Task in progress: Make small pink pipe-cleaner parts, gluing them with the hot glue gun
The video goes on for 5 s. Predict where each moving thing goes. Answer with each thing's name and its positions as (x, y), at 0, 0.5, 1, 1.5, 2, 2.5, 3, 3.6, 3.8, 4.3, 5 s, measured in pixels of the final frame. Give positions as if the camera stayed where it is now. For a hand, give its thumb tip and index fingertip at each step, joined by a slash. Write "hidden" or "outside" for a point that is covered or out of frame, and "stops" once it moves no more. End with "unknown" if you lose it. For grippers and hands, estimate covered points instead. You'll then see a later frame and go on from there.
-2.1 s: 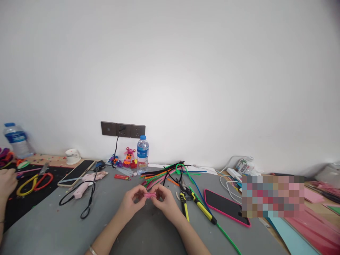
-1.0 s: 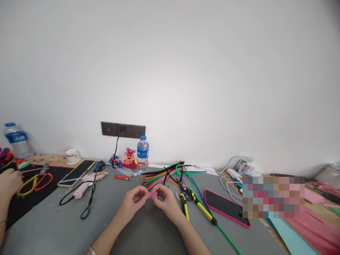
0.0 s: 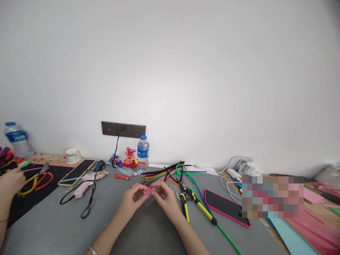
small folded pink pipe-cleaner piece: (149, 191) (147, 193) (148, 194) (149, 193) (149, 193) (149, 193) (150, 193) (150, 193) (152, 199) (152, 203) (152, 204)
left hand: (147, 194)/(149, 191) (148, 196)/(147, 194) (148, 195)/(147, 196) (149, 195)/(147, 195) (148, 194)/(147, 194) (148, 194)/(147, 194) (148, 195)/(147, 195) (148, 197)/(147, 195) (149, 200)/(150, 197) (147, 204)/(153, 198) (148, 197)/(152, 194)
right hand: (152, 191)/(151, 188) (150, 193)/(148, 195) (152, 193)/(150, 195) (183, 179)/(187, 190) (184, 178)/(189, 189) (181, 177)/(185, 189) (179, 178)/(183, 189) (173, 180)/(174, 188) (170, 183)/(168, 185) (162, 197)/(158, 194) (162, 197)/(156, 190)

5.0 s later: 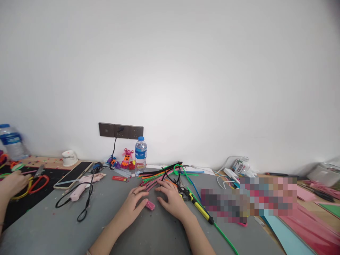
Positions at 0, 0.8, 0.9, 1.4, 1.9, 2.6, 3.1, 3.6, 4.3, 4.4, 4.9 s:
left hand: (146, 199)/(150, 195) (146, 201)/(148, 194) (146, 201)/(148, 192) (145, 201)/(149, 191) (146, 200)/(149, 191) (146, 199)/(150, 192) (144, 195)/(146, 188) (147, 192)/(151, 192) (147, 194)/(149, 201) (147, 194)/(148, 202) (145, 192)/(144, 202)
right hand: (160, 199)/(154, 192) (158, 202)/(152, 193) (158, 202)/(153, 193) (156, 201)/(153, 194) (156, 200)/(153, 193) (157, 201)/(153, 194) (157, 201)/(153, 194) (157, 201)/(153, 193) (159, 197)/(157, 178) (159, 197)/(157, 178) (159, 192)/(158, 175)

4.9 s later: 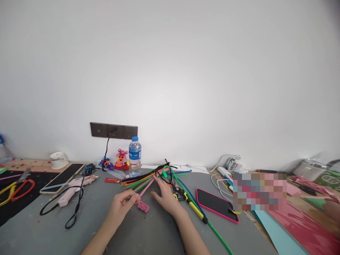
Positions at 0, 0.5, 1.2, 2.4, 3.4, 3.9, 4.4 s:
long pink pipe cleaner: (148, 186) (136, 181) (142, 163) (155, 199) (152, 203) (148, 222) (146, 227)
left hand: (138, 193)/(138, 204) (108, 180)/(107, 192) (112, 179)/(110, 188) (133, 192)/(135, 192) (135, 192)/(137, 189) stops
right hand: (154, 193)/(152, 176) (155, 187)/(156, 173) (157, 184)/(157, 174) (161, 177)/(161, 192) (160, 180)/(157, 185) (147, 199)/(147, 205) (146, 203)/(147, 206)

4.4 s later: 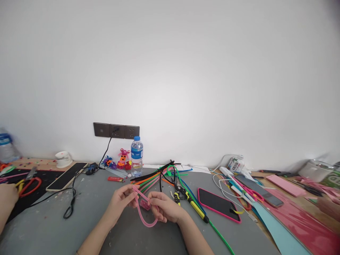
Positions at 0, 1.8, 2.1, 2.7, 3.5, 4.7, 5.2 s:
long pink pipe cleaner: (148, 225) (143, 229) (146, 226) (147, 217) (146, 215) (150, 206) (153, 193)
left hand: (138, 192)/(139, 188) (140, 193)/(139, 199) (141, 193)/(138, 199) (139, 190)/(136, 196) (138, 193)/(138, 193) (137, 192)/(134, 196) (138, 193)/(135, 197)
right hand: (148, 201)/(149, 204) (147, 223)/(145, 221) (145, 220)/(145, 218) (144, 212)/(140, 217) (143, 210)/(138, 216) (150, 193)/(142, 195) (153, 194)/(146, 187)

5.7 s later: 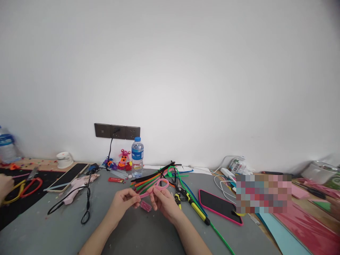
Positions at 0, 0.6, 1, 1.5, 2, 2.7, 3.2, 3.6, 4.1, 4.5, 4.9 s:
long pink pipe cleaner: (153, 189) (151, 190) (154, 192) (154, 192) (143, 218) (139, 193) (138, 192) (139, 191) (140, 190) (140, 191) (144, 193)
yellow and black pliers: (187, 200) (187, 200) (187, 200) (187, 200) (187, 200) (187, 200) (182, 203) (187, 202) (193, 197) (198, 190) (182, 217)
left hand: (141, 196)/(138, 201) (140, 192)/(137, 198) (141, 194)/(138, 200) (145, 200)/(140, 204) (149, 215)/(153, 216) (141, 192)/(143, 202) (140, 192)/(141, 199) (140, 192)/(142, 199) (141, 192)/(143, 199) (141, 192)/(143, 200) (146, 196)/(148, 201)
right hand: (154, 187)/(148, 193) (167, 178)/(163, 188) (173, 176)/(171, 191) (169, 177)/(163, 179) (152, 189)/(148, 195) (169, 189)/(174, 178) (185, 212)/(187, 189) (191, 204)/(189, 199) (196, 194)/(199, 199) (209, 196)/(201, 193) (184, 228)/(179, 219)

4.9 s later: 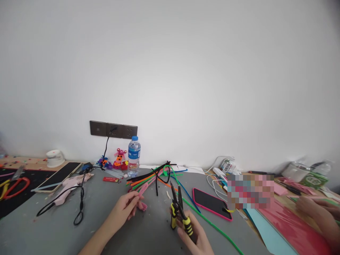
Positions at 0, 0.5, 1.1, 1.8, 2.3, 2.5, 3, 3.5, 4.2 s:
long pink pipe cleaner: (140, 192) (140, 191) (142, 193) (143, 197) (145, 198) (142, 194) (136, 191) (138, 192) (139, 189)
yellow and black pliers: (180, 213) (179, 206) (158, 222) (157, 220) (164, 213) (166, 211) (189, 214) (181, 210) (184, 209)
left hand: (142, 195)/(144, 200) (141, 195)/(144, 198) (141, 197)/(144, 200) (139, 199)/(147, 199) (140, 199)/(146, 201) (139, 196)/(141, 203) (136, 191)/(138, 197) stops
right hand: (179, 225)/(175, 217) (178, 209)/(164, 213) (161, 231)/(147, 254) (160, 227)/(151, 240) (161, 221)/(157, 231) (164, 216)/(157, 227) (182, 220)/(184, 208) (181, 217)/(186, 203) (141, 191)/(139, 191)

